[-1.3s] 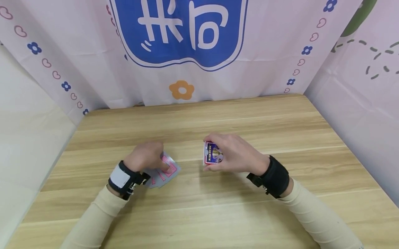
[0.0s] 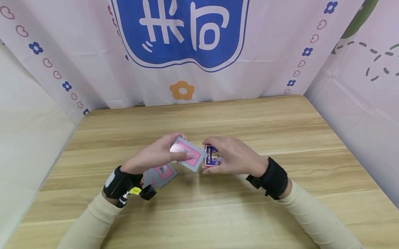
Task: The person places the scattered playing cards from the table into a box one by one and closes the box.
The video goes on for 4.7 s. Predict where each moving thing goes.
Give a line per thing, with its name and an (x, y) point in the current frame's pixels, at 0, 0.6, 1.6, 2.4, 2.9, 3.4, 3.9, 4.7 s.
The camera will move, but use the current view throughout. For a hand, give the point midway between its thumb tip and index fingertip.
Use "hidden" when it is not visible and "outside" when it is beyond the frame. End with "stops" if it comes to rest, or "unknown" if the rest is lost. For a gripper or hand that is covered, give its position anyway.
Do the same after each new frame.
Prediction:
pink-backed playing card: (187, 154) (205, 153) hidden hidden hidden hidden hidden hidden
pink-backed playing card: (163, 170) (163, 170) (163, 170) (187, 152) (188, 148) (190, 152) (195, 148) hidden
pink-backed playing card: hidden hidden hidden (182, 165) (177, 151) stops
left hand: (184, 151) (192, 147) (158, 168) (184, 155) (183, 145) (185, 146) (188, 142) (196, 154)

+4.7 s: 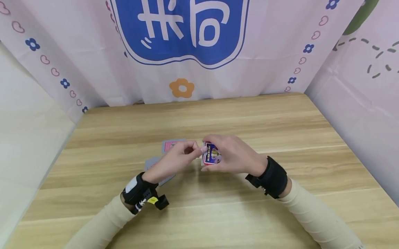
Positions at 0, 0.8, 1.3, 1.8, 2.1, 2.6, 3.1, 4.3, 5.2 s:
pink-backed playing card: (176, 148) (179, 153) (181, 155) (187, 142) (187, 142) (192, 152) (200, 152) hidden hidden
pink-backed playing card: (160, 170) (160, 170) (160, 170) (160, 170) (160, 170) (160, 170) (160, 170) (167, 170) (182, 150)
left hand: (196, 152) (171, 159) (171, 158) (182, 145) (183, 145) (188, 153) (187, 150) (166, 168) (180, 146)

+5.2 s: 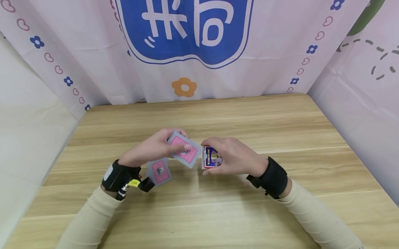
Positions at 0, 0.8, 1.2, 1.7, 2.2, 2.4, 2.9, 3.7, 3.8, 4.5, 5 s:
pink-backed playing card: (185, 149) (194, 149) (201, 151) hidden hidden hidden hidden hidden hidden hidden hidden
pink-backed playing card: (160, 171) (160, 171) (160, 171) (160, 171) (160, 171) (160, 171) (173, 171) (188, 153) (189, 153) (206, 149) hidden
left hand: (183, 146) (190, 139) (197, 141) (194, 157) (180, 152) (163, 164) (171, 167) (187, 147) (187, 145) (188, 145) (184, 155)

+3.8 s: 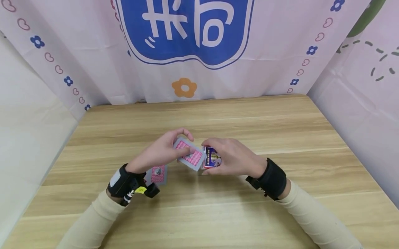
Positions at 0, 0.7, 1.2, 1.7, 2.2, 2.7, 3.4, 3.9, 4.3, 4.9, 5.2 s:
pink-backed playing card: (190, 154) (206, 150) hidden hidden hidden hidden hidden hidden hidden hidden hidden
pink-backed playing card: (158, 172) (158, 172) (158, 172) (161, 175) (187, 154) (188, 154) (205, 157) hidden hidden hidden hidden
pink-backed playing card: hidden hidden hidden hidden (154, 176) (154, 176) (154, 176) (154, 176) (154, 176) (164, 186) (185, 155)
left hand: (187, 146) (188, 145) (184, 156) (167, 167) (185, 149) (187, 147) (197, 145) (195, 156) (165, 171) (175, 171) (181, 144)

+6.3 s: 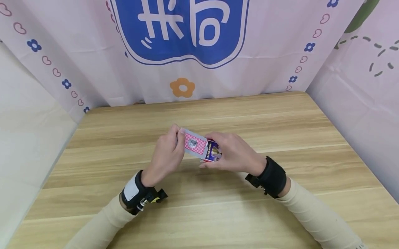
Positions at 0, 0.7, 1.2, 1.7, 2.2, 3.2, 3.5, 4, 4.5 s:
blue and red card box: (216, 152) (216, 154) (215, 151) (217, 146) (216, 144) (207, 140) (207, 145) (206, 150) (198, 148)
pink-backed playing card: (194, 144) (194, 147) (195, 144) (210, 142) hidden hidden hidden hidden hidden
left hand: (178, 135) (180, 137) (179, 136) (202, 141) (210, 150) (190, 136) (193, 139) (194, 141) (185, 135)
right hand: (197, 153) (197, 156) (196, 153) (201, 147) (200, 145) (207, 128) (203, 133) (205, 135) (209, 126)

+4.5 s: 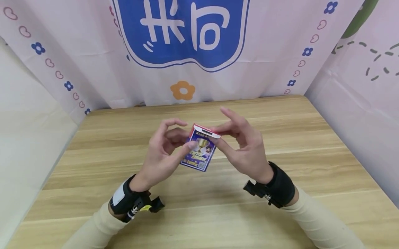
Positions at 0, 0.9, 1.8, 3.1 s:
left hand: (186, 136) (197, 147) (196, 147) unknown
right hand: (209, 127) (201, 140) (205, 139) unknown

